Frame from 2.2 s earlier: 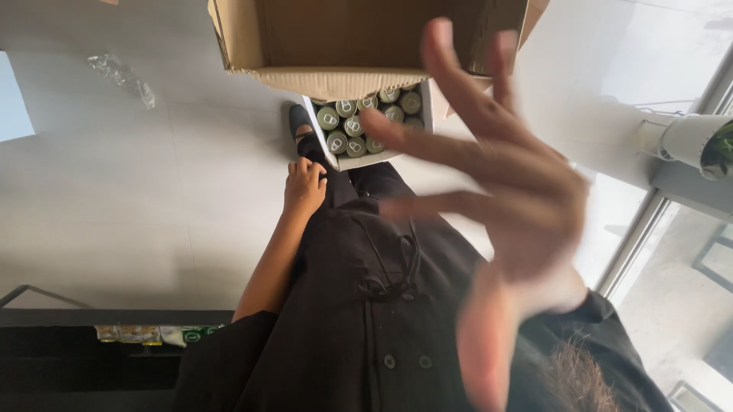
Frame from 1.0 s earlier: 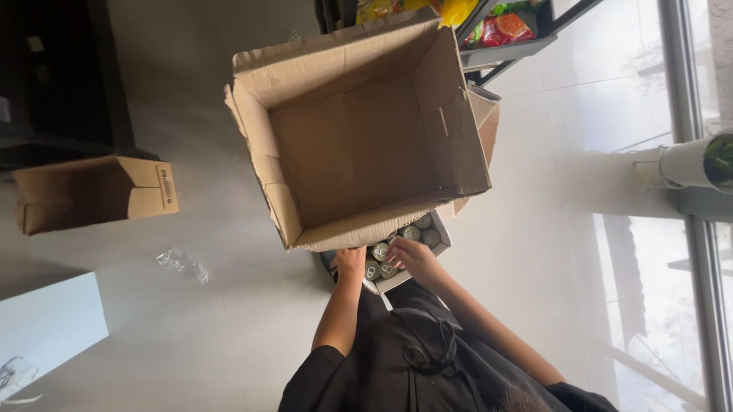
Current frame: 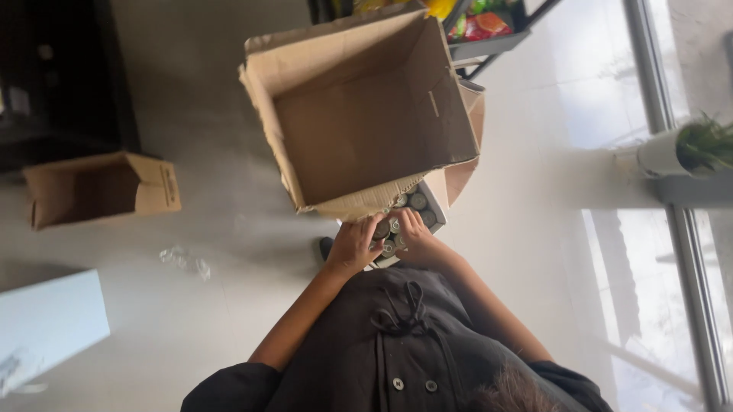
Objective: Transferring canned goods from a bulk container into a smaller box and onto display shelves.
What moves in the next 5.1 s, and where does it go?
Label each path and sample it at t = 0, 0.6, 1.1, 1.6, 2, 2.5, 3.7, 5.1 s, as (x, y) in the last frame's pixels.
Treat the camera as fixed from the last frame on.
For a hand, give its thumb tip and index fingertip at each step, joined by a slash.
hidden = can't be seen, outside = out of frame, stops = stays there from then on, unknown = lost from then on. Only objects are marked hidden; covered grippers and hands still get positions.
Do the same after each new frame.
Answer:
large brown cardboard box: (361, 112) (371, 127) (364, 125) (371, 128) (374, 137) (363, 140) (372, 133) (369, 152)
green 555 can: hidden (400, 185) (389, 150) (385, 141) stops
green 555 can: hidden hidden hidden hidden hidden hidden (350, 146) (386, 171)
left hand: (382, 243)/(382, 214) (382, 225)/(358, 207) (377, 238)/(356, 204) (365, 232)/(352, 209) (365, 248)/(361, 241) (359, 238)/(353, 232) (351, 158)/(355, 152) (356, 232)/(351, 226)
right hand: (399, 250)/(386, 216) (414, 216)/(401, 181) (396, 160)/(380, 150) (398, 185)/(388, 174) (409, 180)/(399, 177) (401, 174)/(396, 172) (415, 177)/(408, 175) (413, 179)/(407, 179)

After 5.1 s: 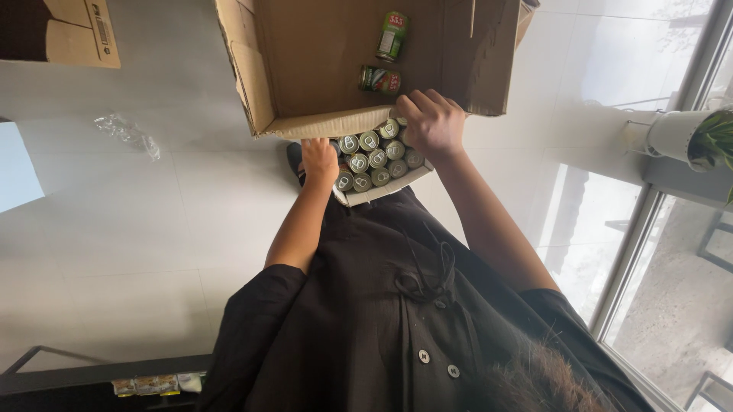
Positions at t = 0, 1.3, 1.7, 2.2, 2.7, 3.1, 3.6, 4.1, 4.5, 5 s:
large brown cardboard box: (366, 59) (365, 64) (370, 66) (391, 63) (389, 47) (396, 35) (395, 52) (403, 46) (402, 41) (394, 55)
green 555 can: hidden hidden hidden (393, 183) (347, 126) (327, 99) (336, 88) stops
small dark-label can: hidden hidden hidden hidden hidden hidden hidden hidden (391, 129) (467, 68)
left hand: (330, 148)/(326, 139) (337, 126)/(329, 113) (342, 141)/(343, 120) (379, 199)/(384, 168) (363, 105)/(361, 78) (324, 85)/(325, 68) (379, 123)/(377, 106) (367, 103)/(370, 104) stops
right hand: (415, 113)/(408, 112) (408, 116)/(410, 112) (407, 105)/(412, 106) (421, 118)/(416, 116) (426, 146)/(417, 136) (414, 138)/(418, 128) (422, 116)/(417, 101) (397, 148)/(401, 128) (393, 142)/(402, 115) (469, 94)/(501, 67)

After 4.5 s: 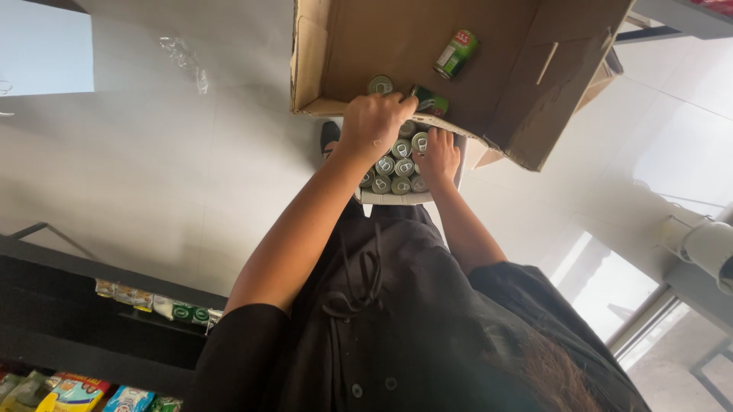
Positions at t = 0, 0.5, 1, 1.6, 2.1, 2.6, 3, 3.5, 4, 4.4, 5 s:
large brown cardboard box: (452, 66) (441, 75) (438, 83) (447, 59) (452, 54) (446, 59) (440, 64) (447, 63) (441, 61) (450, 49) (449, 51)
small dark-label can: (421, 143) (506, 113) (459, 117) stops
small green-label can: hidden hidden hidden hidden hidden (469, 194) (493, 75) (468, 89) stops
left hand: (397, 112)/(403, 112) (398, 116)/(405, 113) (396, 116)/(402, 116) (398, 110)/(399, 112) (401, 126)/(400, 113) (396, 116)/(403, 112) (395, 114)/(401, 114) (393, 114)/(401, 109) (395, 116)/(398, 109) (397, 112)/(402, 106) (398, 111)/(403, 107)
right hand: (419, 155)/(436, 133) (499, 140)/(539, 125) (465, 103)/(472, 96) (404, 170)/(413, 154) (401, 130)/(410, 130) (455, 209)/(493, 170) (492, 89)/(507, 64) (416, 181)/(394, 191) (405, 129)/(431, 131) (422, 124)/(436, 136) (421, 187)/(437, 169)

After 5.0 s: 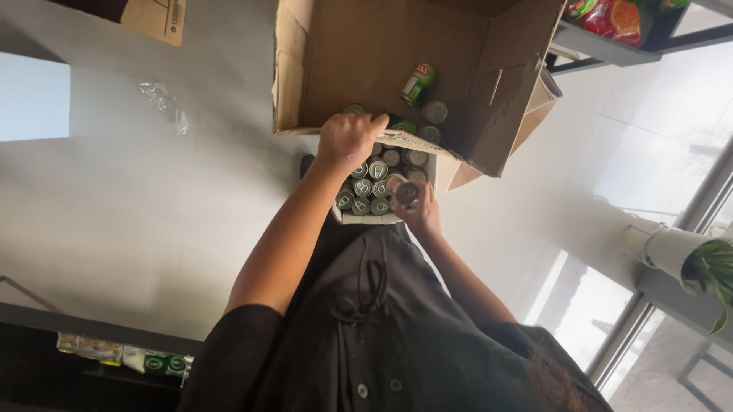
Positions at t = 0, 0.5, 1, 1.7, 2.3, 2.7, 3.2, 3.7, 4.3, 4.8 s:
large brown cardboard box: (412, 74) (412, 71) (401, 73) (384, 68) (398, 209) (396, 233) (413, 232) (410, 216) (425, 214) (405, 193)
dark can with white barcode: (405, 192) (408, 88) (410, 107) (412, 221) stops
left hand: (372, 128)/(376, 124) (367, 138)/(366, 136) (350, 194)/(360, 170) (288, 78)/(284, 64) (300, 248)/(295, 231) (308, 261)/(285, 219) (324, 164)/(328, 153) (318, 152)/(326, 148) (310, 90)/(316, 81) (342, 96)/(356, 105)
right hand: (398, 201)/(411, 183) (396, 107)/(415, 75) (390, 119)/(405, 91) (364, 150)/(375, 159) (380, 287)/(400, 273) (387, 303)/(405, 291) (393, 295)/(413, 286) (365, 131)/(403, 141) (367, 140)/(416, 143) (382, 131)/(424, 136)

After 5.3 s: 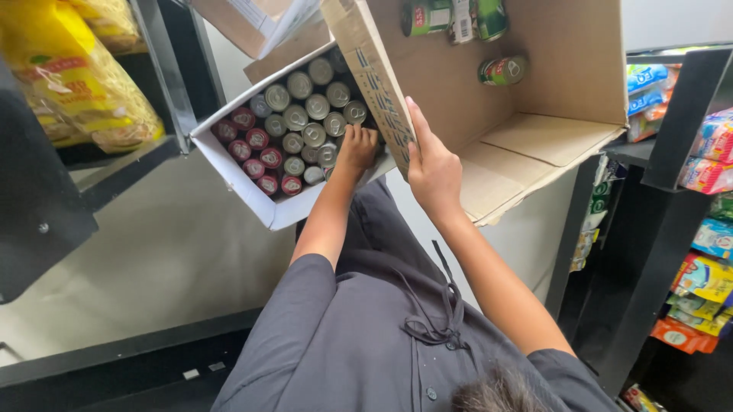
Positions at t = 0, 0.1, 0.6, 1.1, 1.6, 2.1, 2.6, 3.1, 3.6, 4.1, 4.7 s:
large brown cardboard box: (493, 92) (496, 93) (506, 105) (517, 82) (492, 51) (490, 43) (483, 32) (489, 40) (491, 49) (514, 60) (513, 65)
yellow can: (369, 142) (368, 137) (326, 119) hidden hidden hidden hidden hidden hidden hidden hidden
pair of cans, white-green and yellow: hidden hidden hidden hidden hidden hidden hidden (310, 72) (314, 89) (352, 135) (453, 68)
left hand: (372, 143)/(366, 130) (377, 147)/(364, 135) (323, 147)/(304, 119) (462, 107)/(458, 96) (434, 108)/(445, 99) (345, 88)/(334, 57) (347, 88)/(323, 56) (335, 87)/(320, 47) (320, 107)/(293, 71) (330, 142)/(315, 104) (454, 69)/(451, 46)
right hand: (412, 144)/(415, 97) (413, 143)/(414, 96) (416, 147)/(419, 102) (422, 148)/(430, 112) (410, 158)/(406, 137) (409, 145)/(406, 100) (412, 140)/(409, 94) (413, 142)/(410, 95) (417, 145)/(414, 99) (428, 154)/(426, 108) (418, 161)/(422, 128)

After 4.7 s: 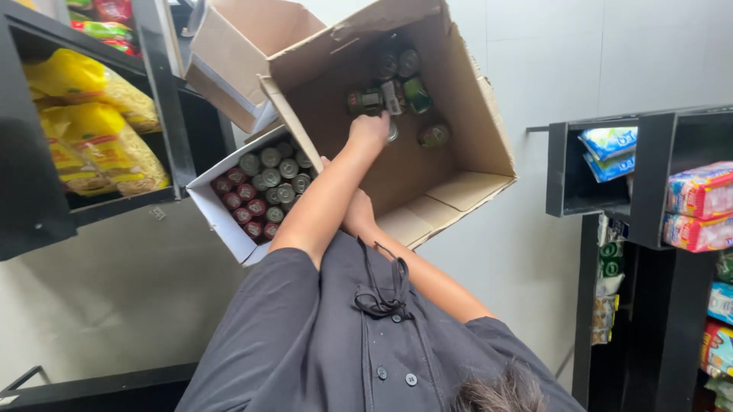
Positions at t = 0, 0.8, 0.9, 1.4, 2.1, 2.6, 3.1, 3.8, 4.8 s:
large brown cardboard box: (392, 126) (382, 127) (377, 124) (359, 122) (359, 128) (360, 132) (361, 139) (363, 139) (363, 126)
pair of cans, white-green and yellow: (388, 132) (360, 150) stops
pair of cans with blue and orange labels: hidden hidden hidden (256, 161) (248, 163) (229, 201) (244, 210) stops
left hand: (384, 132)/(382, 116) (283, 197)/(283, 189) (265, 211)/(260, 202) (272, 168)/(285, 148) (251, 193)/(263, 166) (256, 211)/(219, 207) (272, 229)/(253, 210) (294, 202)/(281, 181) (274, 178)/(265, 151)
right hand: (322, 197)/(327, 173) (325, 194)/(318, 159) (322, 193)/(314, 156) (320, 187)/(307, 151) (322, 183)/(310, 149) stops

